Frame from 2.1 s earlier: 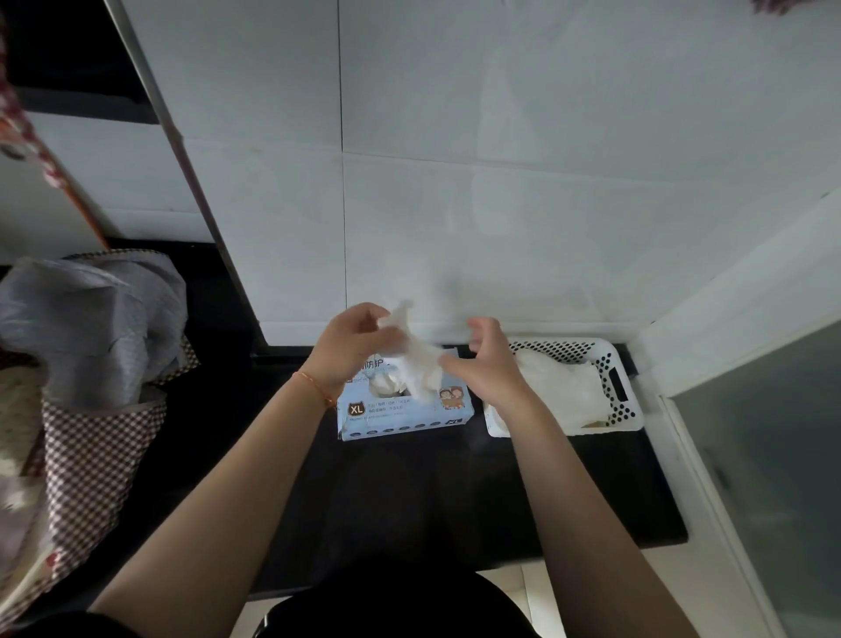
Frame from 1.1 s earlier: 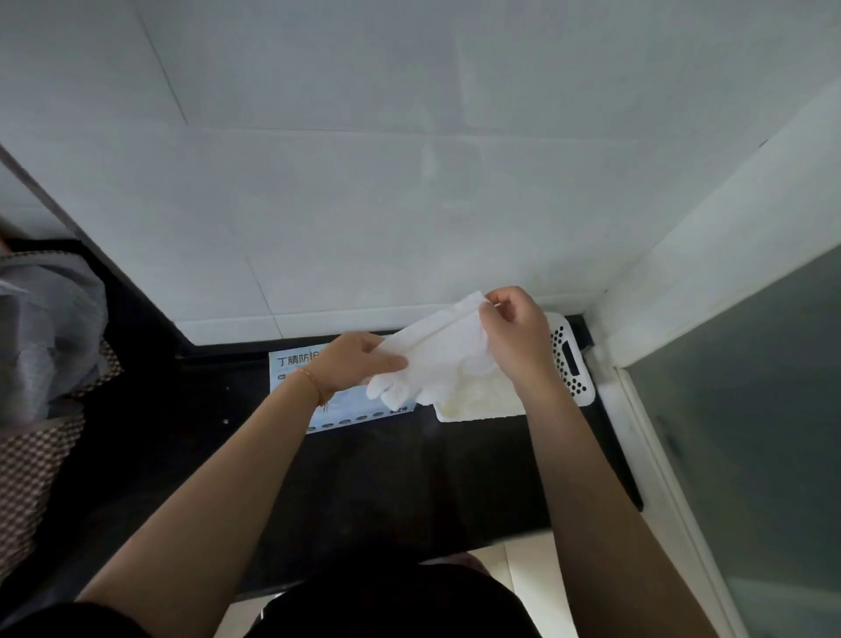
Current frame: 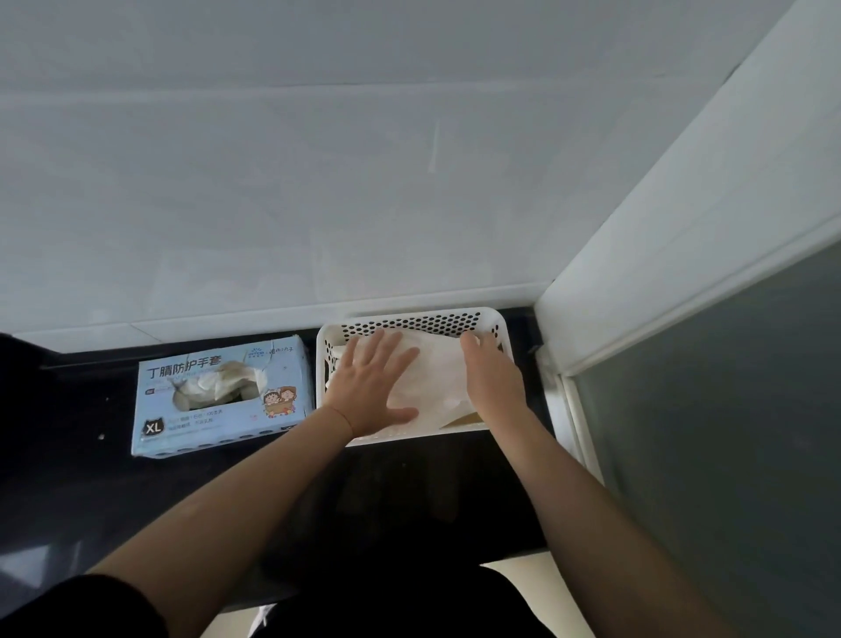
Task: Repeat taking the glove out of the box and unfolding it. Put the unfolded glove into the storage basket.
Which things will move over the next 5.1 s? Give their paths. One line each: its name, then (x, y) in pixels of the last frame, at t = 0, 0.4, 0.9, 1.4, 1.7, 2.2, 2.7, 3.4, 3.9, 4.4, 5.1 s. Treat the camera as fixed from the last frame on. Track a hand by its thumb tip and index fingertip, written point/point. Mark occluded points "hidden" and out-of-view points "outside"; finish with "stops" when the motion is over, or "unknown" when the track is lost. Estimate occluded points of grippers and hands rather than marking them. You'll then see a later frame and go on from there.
white disposable glove: (427, 379) (424, 382) (328, 408) stops
white disposable glove: hidden hidden hidden (154, 394) (119, 399) outside outside outside outside (37, 447) (267, 397)
left hand: (416, 409)/(414, 346) (419, 415)/(408, 342) (249, 400)/(211, 343) (189, 435)/(161, 353) (189, 436)/(150, 355) (186, 439)/(152, 357) (126, 373)/(127, 309) (62, 332)/(108, 372) (54, 362)/(93, 386) (168, 361)/(179, 358) (253, 359)/(287, 349)
right hand: (478, 360)/(468, 340) (477, 360)/(474, 337) (290, 364)/(289, 360) (201, 389)/(199, 379) (165, 394)/(176, 379) (162, 339)/(135, 317) (91, 328)/(78, 309) (172, 334)/(155, 328) (160, 327)/(158, 339) (151, 336)/(148, 350) (347, 324)/(349, 337)

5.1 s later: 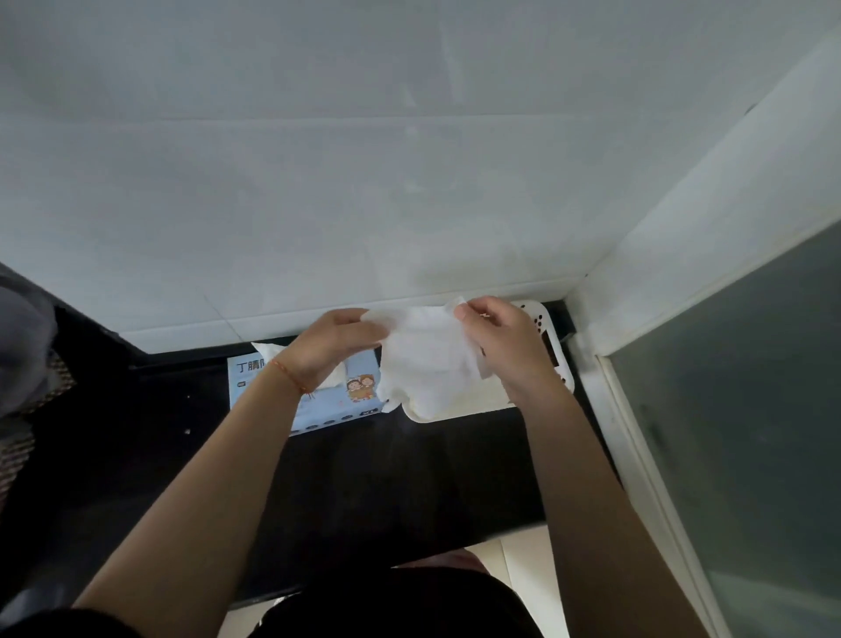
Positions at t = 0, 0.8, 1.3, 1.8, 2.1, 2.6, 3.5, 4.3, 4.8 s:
white disposable glove: (427, 355) (499, 356) (504, 357) (451, 374) stops
white disposable glove: (272, 353) (272, 353) (272, 353) (272, 353) (272, 353) (285, 361) (225, 356) (212, 379) (239, 399)
left hand: (387, 334)/(398, 330) (461, 331)/(456, 310) (481, 395)/(471, 337) (436, 378)/(414, 322) (321, 395)/(283, 332) (293, 402)/(248, 340) (260, 375)/(256, 361) (216, 349)/(225, 364) (258, 366)/(244, 379)
right hand: (460, 303)/(456, 316) (524, 334)/(523, 330) (532, 340)/(532, 323) (463, 335)/(469, 321) (340, 370)/(338, 347) (308, 352)/(314, 362) (264, 308)/(256, 323) (240, 333)/(257, 303) (257, 332)/(256, 334)

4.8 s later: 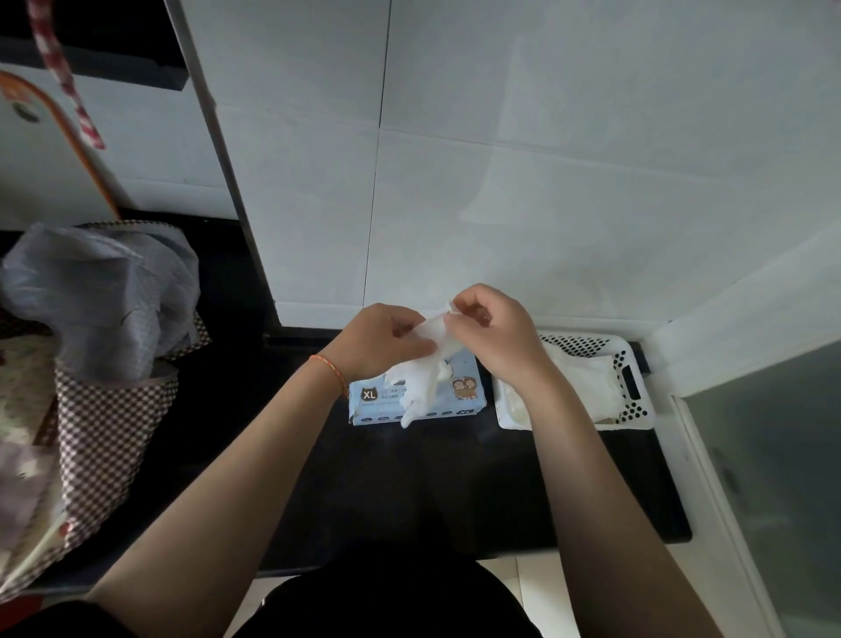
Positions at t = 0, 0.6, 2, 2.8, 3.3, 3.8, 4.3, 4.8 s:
white disposable glove: (423, 366) (515, 368) (601, 378) (560, 377) stops
white disposable glove: hidden hidden (427, 365) (408, 365) (399, 370) (428, 367) (405, 374) (439, 335)
left hand: (431, 343)/(414, 352) (480, 351)/(474, 355) (566, 414)/(555, 358) (413, 397)/(378, 336) (399, 403)/(374, 338) stops
right hand: (449, 313)/(449, 314) (569, 318)/(567, 324) (604, 398)/(605, 373) (416, 362)/(419, 363) (398, 368)/(404, 379) (456, 362)/(461, 375) (407, 374)/(413, 373) (461, 299)/(458, 294)

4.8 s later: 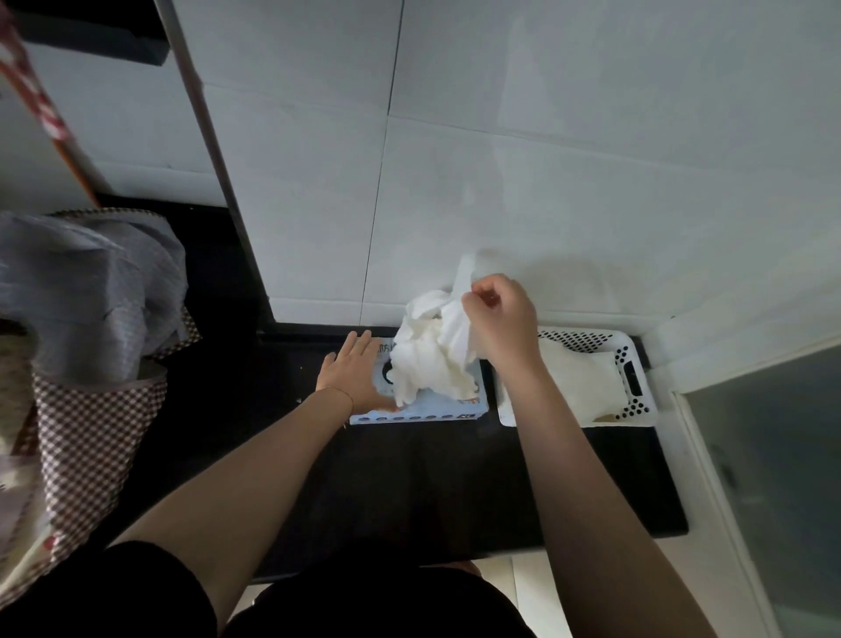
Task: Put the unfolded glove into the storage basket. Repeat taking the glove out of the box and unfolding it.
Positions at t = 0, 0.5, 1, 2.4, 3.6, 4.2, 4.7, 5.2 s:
white disposable glove: (447, 335) (443, 344) (464, 334) (507, 351) (613, 380) (603, 380) (591, 378) (591, 378)
white disposable glove: hidden hidden hidden hidden (498, 346) (498, 346) (498, 346) (460, 348)
white disposable glove: (418, 362) (415, 339) (419, 362) (404, 350) stops
left hand: (402, 401)/(376, 336) (423, 378)/(433, 352) (425, 333)/(423, 311) (485, 351)/(475, 346) (589, 366)/(577, 338) (576, 411)/(561, 355) (477, 361)/(469, 355) (421, 346)/(419, 350)
right hand: (470, 297)/(467, 292) (455, 303)/(458, 304) (480, 283)/(474, 287) (525, 287)/(524, 303) (618, 358)/(614, 356) (606, 379)/(605, 371) (514, 353)/(504, 346) (461, 365)/(468, 371)

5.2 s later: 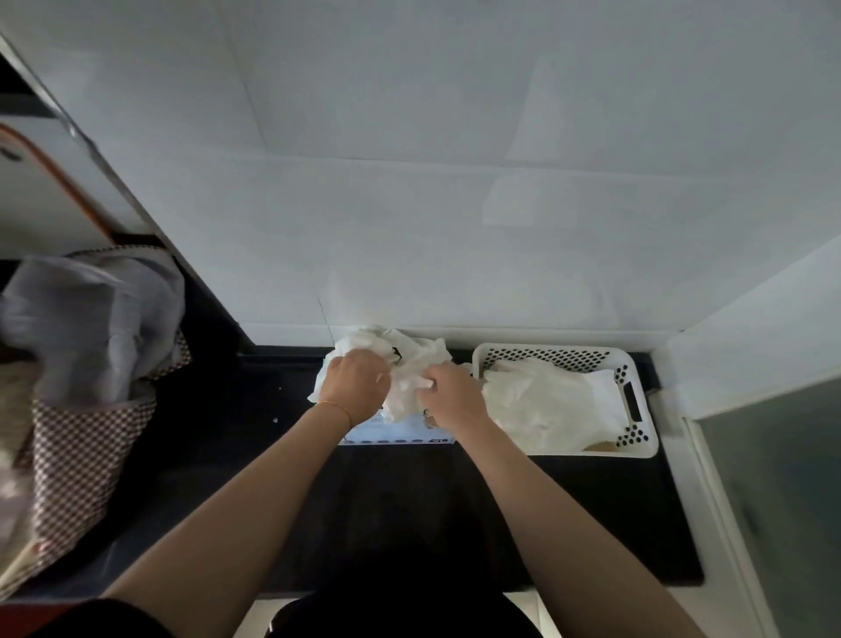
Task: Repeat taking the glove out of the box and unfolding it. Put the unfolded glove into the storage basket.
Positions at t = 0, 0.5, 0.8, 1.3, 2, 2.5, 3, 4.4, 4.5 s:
white disposable glove: (414, 372) (440, 339) (449, 348) (495, 360) (532, 406) (596, 405) (580, 409) (570, 400) (570, 400)
white disposable glove: hidden (419, 402) (419, 402) (419, 402) (419, 402) (419, 402) (419, 402) (439, 371) (436, 367)
left hand: (382, 369)/(384, 373) (439, 329)/(445, 317) (449, 310)/(426, 337) (466, 364)/(440, 372) (512, 379)/(499, 380) (583, 420)/(582, 386) (527, 418)/(564, 385) (416, 360)/(414, 376) (419, 346)/(423, 357)
right hand: (424, 389)/(431, 395) (464, 298)/(441, 317) (475, 287)/(464, 307) (500, 333)/(515, 332) (576, 402)/(585, 395) (616, 397)/(595, 381) (613, 396)/(596, 373) (470, 368)/(470, 383) (451, 352)/(464, 381)

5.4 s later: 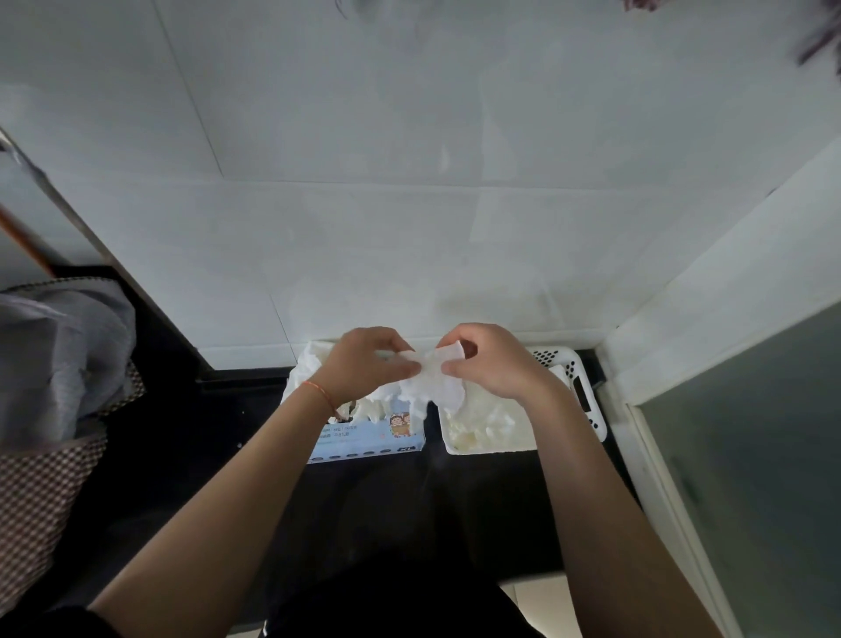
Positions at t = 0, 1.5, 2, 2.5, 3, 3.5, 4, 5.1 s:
white disposable glove: (427, 378) (478, 417) (496, 415) (496, 420) (530, 408) stops
white disposable glove: (310, 371) (310, 371) (310, 371) (310, 371) (310, 371) (330, 376) (358, 394) (440, 400)
left hand: (416, 365)/(408, 361) (485, 363)/(474, 369) (525, 435)/(515, 376) (530, 430)/(510, 377) (488, 397)/(482, 365) (326, 392)/(298, 377) (354, 387)/(358, 403) (432, 348)/(433, 346)
right hand: (442, 364)/(441, 354) (559, 381)/(558, 379) (569, 376)/(567, 372) (562, 405)/(555, 393) (503, 384)/(498, 377) (388, 393)/(387, 396) (369, 388)/(374, 383) (419, 331)/(429, 347)

